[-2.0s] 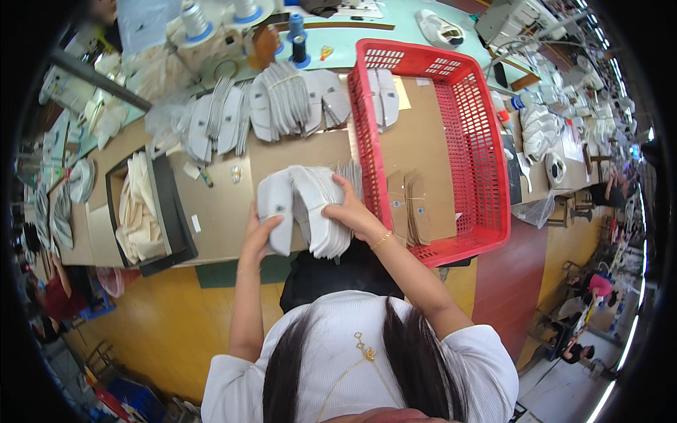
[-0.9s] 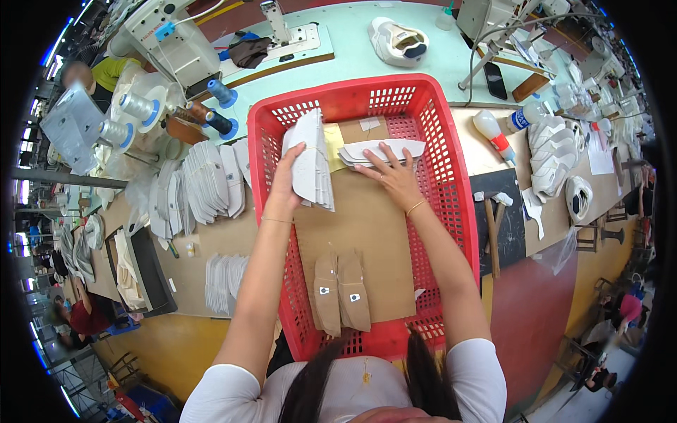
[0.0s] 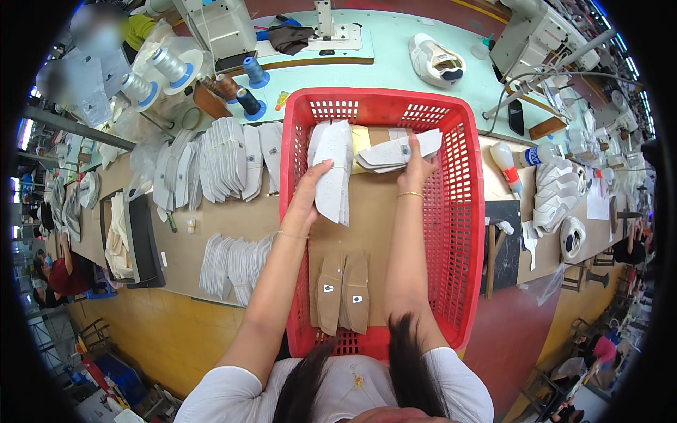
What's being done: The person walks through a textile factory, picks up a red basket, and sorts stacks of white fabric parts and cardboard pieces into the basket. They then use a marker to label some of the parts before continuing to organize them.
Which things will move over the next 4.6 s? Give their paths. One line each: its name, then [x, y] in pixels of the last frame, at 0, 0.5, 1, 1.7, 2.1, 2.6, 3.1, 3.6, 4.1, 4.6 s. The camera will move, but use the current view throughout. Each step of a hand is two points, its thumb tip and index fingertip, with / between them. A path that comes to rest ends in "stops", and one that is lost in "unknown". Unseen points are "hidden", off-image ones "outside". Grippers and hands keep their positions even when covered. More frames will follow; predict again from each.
banded bundle of white fabric parts: [334, 172] [372, 153] [358, 148] [367, 143] [364, 152] stops
banded bundle of white fabric parts: [398, 153] [397, 157] [382, 157] [393, 135] [384, 152] stops
banded bundle of white fabric parts: [216, 266] [216, 266] [216, 266] [216, 266] [216, 266] [227, 255] [206, 278] [221, 262] [216, 266] [216, 266]
banded bundle of white fabric parts: [261, 260] [261, 260] [261, 260] [261, 260] [261, 260] [268, 266] [273, 272] [273, 272] [269, 256] [272, 253]
banded bundle of white fabric parts: [283, 258] [283, 258] [283, 258] [283, 258] [283, 258] [283, 258] [295, 259] [291, 258] [277, 273] [277, 273]
left hand: [329, 161]/[338, 161] [373, 143]/[357, 139] [368, 158]/[346, 143] [386, 165]/[366, 138] [219, 244]/[202, 219] [240, 272]/[212, 238] [200, 277]/[207, 266] [224, 266]/[208, 247] [261, 284]/[237, 254] [256, 282]/[230, 246]
right hand: [411, 136]/[431, 147] [395, 137]/[398, 131] [381, 139]/[388, 134] [395, 140]/[411, 121] [303, 232]/[312, 201] [264, 292]/[274, 268] [292, 269]/[322, 255] [291, 262]/[316, 251] [263, 277]/[270, 254] [264, 278]/[266, 253]

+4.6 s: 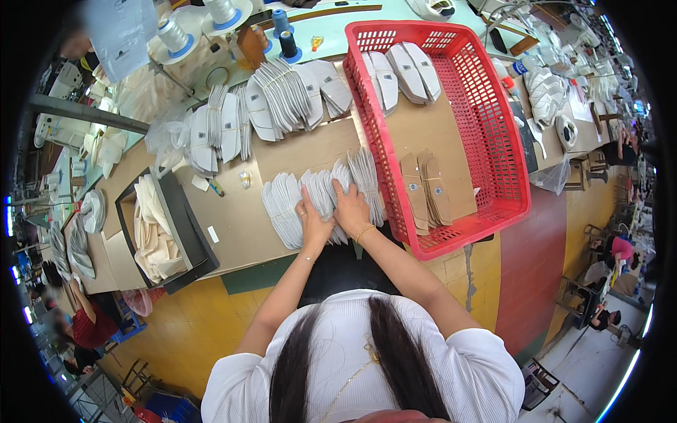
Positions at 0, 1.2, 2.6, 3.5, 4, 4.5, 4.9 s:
banded bundle of white fabric parts: [317, 195] [384, 75] [372, 78] [366, 68] [371, 65] [379, 74] [379, 74]
banded bundle of white fabric parts: [342, 182] [428, 74] [387, 74] [384, 68] [387, 65] [393, 70] [393, 70]
banded bundle of white fabric parts: [366, 182] [366, 182] [366, 182] [366, 182] [366, 182] [364, 173] [353, 185]
left hand: [332, 217]/[298, 186] [378, 58]/[363, 51] [372, 72]/[360, 52] [375, 113]/[385, 77] [390, 97]/[394, 66] [317, 199]/[270, 184] [297, 209]/[251, 192]
right hand: [340, 210]/[337, 182] [434, 89]/[436, 68] [402, 95]/[392, 78] [392, 106]/[392, 79] [393, 101]/[400, 76] [353, 204]/[355, 180] [347, 195]/[358, 168]

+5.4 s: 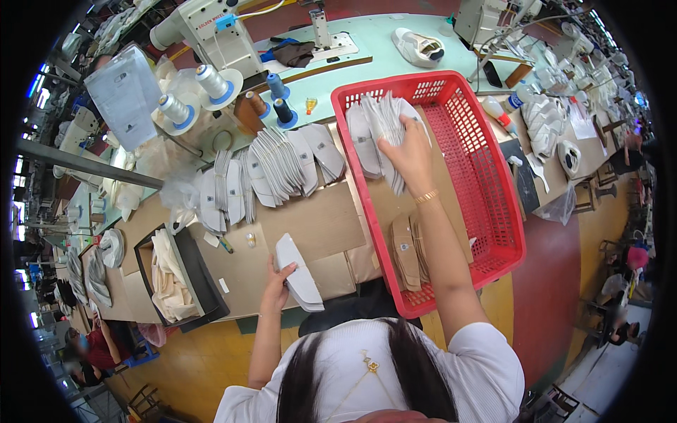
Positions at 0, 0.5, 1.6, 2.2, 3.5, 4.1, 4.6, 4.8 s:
banded bundle of white fabric parts: [298, 273] [309, 241] [415, 175] [397, 121] stops
banded bundle of white fabric parts: [388, 140] [366, 119] [363, 131] [356, 125] [363, 135] stops
left hand: [294, 266]/[273, 255] [285, 233]/[298, 230] [409, 178]/[382, 152] [379, 176]/[382, 133] [358, 140]/[362, 120] [344, 197]/[319, 175] [341, 205]/[318, 182] [339, 208]/[316, 185]
right hand: [381, 142]/[401, 118] [365, 121]/[379, 103] [431, 161]/[416, 161] [396, 109]/[397, 108] [573, 296]/[579, 291] [527, 66]/[525, 62] [508, 47]/[510, 46] [522, 49]/[522, 49]

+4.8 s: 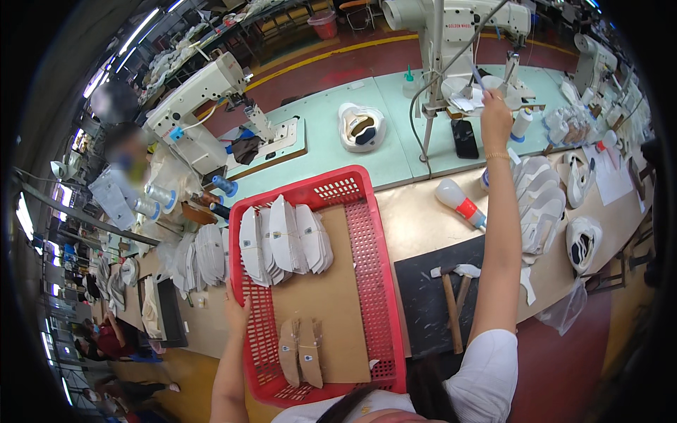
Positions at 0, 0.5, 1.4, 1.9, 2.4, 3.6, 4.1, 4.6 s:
blue and white pen: [479, 80] [540, 122] [475, 100] [477, 86] [400, 214] [268, 384] [265, 388] [273, 382]
small white paper label: hidden hidden hidden [465, 97] [371, 209] [261, 367] [244, 380] [247, 382]
left hand: [247, 298]/[226, 278] [249, 297]/[227, 277] [249, 296]/[227, 278] [251, 296]/[229, 277] [258, 294]/[246, 277] [259, 377]/[260, 352] [249, 388]/[251, 363] [247, 391]/[249, 366]
right hand: [483, 96]/[487, 96] [550, 105]/[543, 106] [466, 111]/[470, 105] [477, 95]/[475, 93] [388, 213]/[383, 206] [254, 371]/[252, 356] [240, 375]/[252, 381] [250, 371]/[260, 379]

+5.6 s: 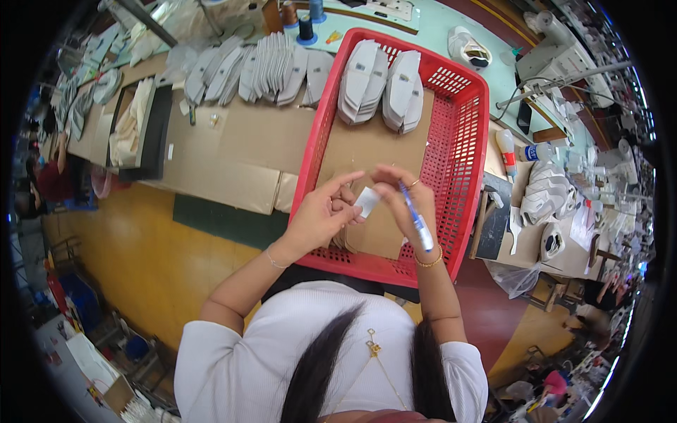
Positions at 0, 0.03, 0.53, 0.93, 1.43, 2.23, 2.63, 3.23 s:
blue and white pen: [416, 217] [408, 214] [405, 93] [390, 69] [374, 68] [401, 95] [403, 166] [410, 202]
small white paper label: [367, 201] [365, 200] [377, 68] [371, 59] [361, 63] stops
left hand: [359, 209]/[362, 175] [359, 205]/[361, 171] [354, 75]/[353, 73] [347, 76]/[347, 75] [349, 72]/[351, 67] [337, 80]/[347, 68] [347, 168]/[353, 152] [329, 180]/[330, 163]
right hand: [377, 187]/[380, 170] [371, 188]/[375, 170] [387, 67]/[386, 62] [378, 49]/[378, 47] [363, 54]/[363, 53] [407, 96]/[414, 66] [397, 154]/[417, 135] [405, 207]/[408, 175]

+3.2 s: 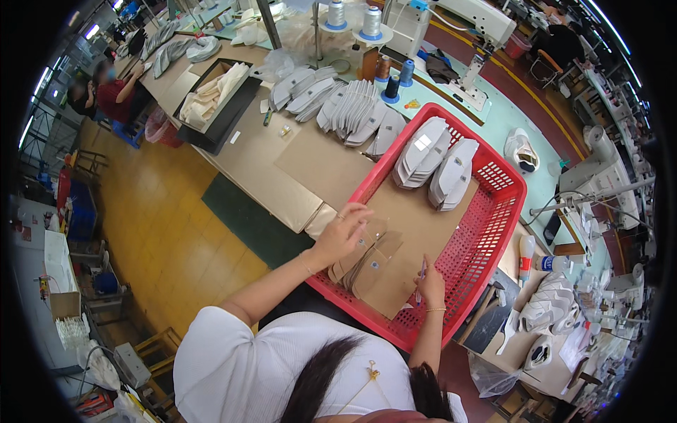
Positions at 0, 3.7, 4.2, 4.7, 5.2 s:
thick bundle of white fabric parts: [355, 108] [355, 108] [355, 108] [359, 108] [352, 82]
left hand: [365, 226]/[372, 212] [269, 233]/[269, 229] [271, 156]/[274, 154] [309, 105]/[304, 86] [328, 87]/[332, 87]

